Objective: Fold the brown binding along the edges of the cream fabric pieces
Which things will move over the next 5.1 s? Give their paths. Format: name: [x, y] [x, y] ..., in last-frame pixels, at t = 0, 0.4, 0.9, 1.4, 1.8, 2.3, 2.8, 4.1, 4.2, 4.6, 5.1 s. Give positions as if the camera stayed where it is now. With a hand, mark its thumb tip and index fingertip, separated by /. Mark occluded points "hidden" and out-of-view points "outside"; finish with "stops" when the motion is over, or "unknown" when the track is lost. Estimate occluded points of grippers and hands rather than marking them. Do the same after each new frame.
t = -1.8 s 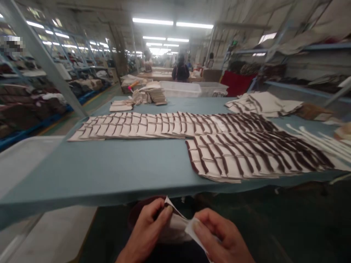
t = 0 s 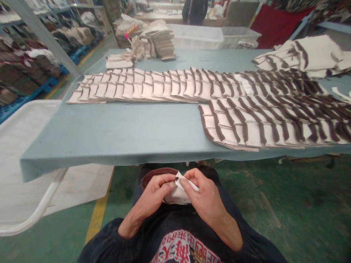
cream fabric piece with brown binding: [172, 191] [171, 193] [173, 194] [173, 191] [175, 198] [179, 203] [179, 202] [177, 207] [177, 208] [180, 219] [183, 215]
white label strip: [186, 183] [184, 184] [184, 184] [186, 196] [187, 194] [191, 205] [188, 204] [191, 222] [190, 223] [194, 237] [193, 243]
left hand: [177, 184]/[184, 183] [176, 188]/[182, 185] [175, 185]/[181, 188] [176, 185]/[179, 190] [175, 184]/[178, 188] [178, 188]/[182, 190] [178, 183]/[179, 182] [172, 181]/[184, 188] [177, 181]/[180, 196] [190, 201]/[171, 214] [186, 216]/[175, 226]
right hand: [182, 180]/[184, 183] [179, 180]/[182, 184] [176, 179]/[182, 184] [178, 175]/[182, 186] [188, 174]/[190, 178] [188, 182]/[181, 177] [185, 180]/[190, 185] [183, 191]/[193, 199] [186, 194]/[193, 202] [194, 206]/[191, 207] [188, 195]/[202, 219]

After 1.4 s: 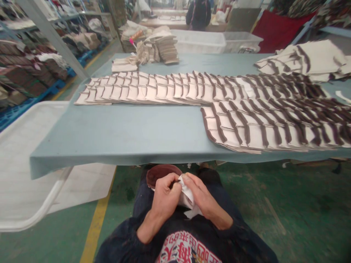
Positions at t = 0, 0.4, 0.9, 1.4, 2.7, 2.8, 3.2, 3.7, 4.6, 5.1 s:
cream fabric piece with brown binding: [175, 190] [177, 197] [182, 202] [182, 200] [180, 204] [179, 205] [182, 216] [186, 212] [182, 213] [181, 214]
white label strip: [188, 196] [189, 193] [194, 203] [191, 203] [193, 219] [193, 220] [197, 234] [195, 239] [192, 233] [194, 229]
left hand: [178, 185]/[182, 190] [177, 183]/[180, 187] [181, 187]/[184, 189] [181, 182]/[182, 181] [175, 179]/[186, 186] [180, 179]/[182, 194] [192, 198]/[174, 211] [189, 213]/[178, 223] [192, 202]/[175, 213] [200, 199]/[177, 203]
right hand: [181, 175]/[184, 186] [191, 174]/[192, 178] [190, 181]/[183, 176] [188, 179]/[193, 184] [186, 189]/[196, 197] [188, 192]/[195, 201] [196, 204]/[194, 205] [190, 193]/[204, 216] [194, 203]/[198, 215] [196, 196]/[198, 208]

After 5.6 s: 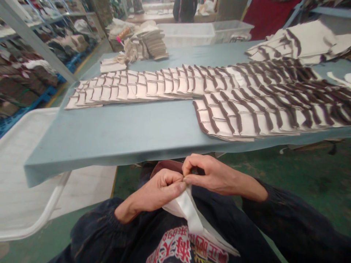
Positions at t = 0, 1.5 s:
cream fabric piece with brown binding: [177, 202] [157, 182]
white label strip: [190, 210] [173, 181]
left hand: [191, 183]/[168, 192] [160, 161]/[156, 176]
right hand: [184, 177]/[186, 178] [178, 186]/[186, 196]

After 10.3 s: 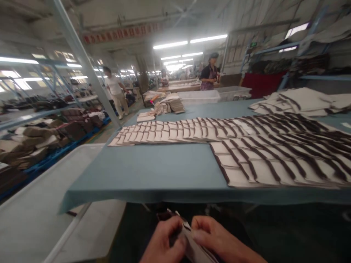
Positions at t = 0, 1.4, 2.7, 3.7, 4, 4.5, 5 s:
cream fabric piece with brown binding: [189, 241] outside [193, 258] outside outside outside [188, 244]
left hand: [192, 238]/[191, 243] [183, 240]/[184, 252] [176, 233]/[175, 247] [181, 231]/[169, 248] [180, 231]/[167, 252] [168, 218]/[170, 251] [181, 226]/[175, 248]
right hand: [190, 237]/[200, 243] [187, 248]/[195, 258] [179, 226]/[177, 229] [179, 246]/[181, 236] [176, 253]/[185, 247] [178, 248]/[184, 244] [181, 232]/[187, 232]

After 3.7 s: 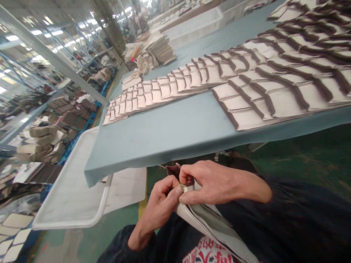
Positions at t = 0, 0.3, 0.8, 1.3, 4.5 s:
cream fabric piece with brown binding: [203, 218] [204, 221] [201, 215] [193, 192] hidden
left hand: [182, 185]/[174, 199] [180, 186]/[173, 202] [168, 177]/[177, 200] [182, 180]/[181, 197] unknown
right hand: [182, 197]/[184, 188] [180, 202]/[190, 195] [183, 197]/[189, 192] [185, 184]/[191, 182] [255, 50]/[260, 51]

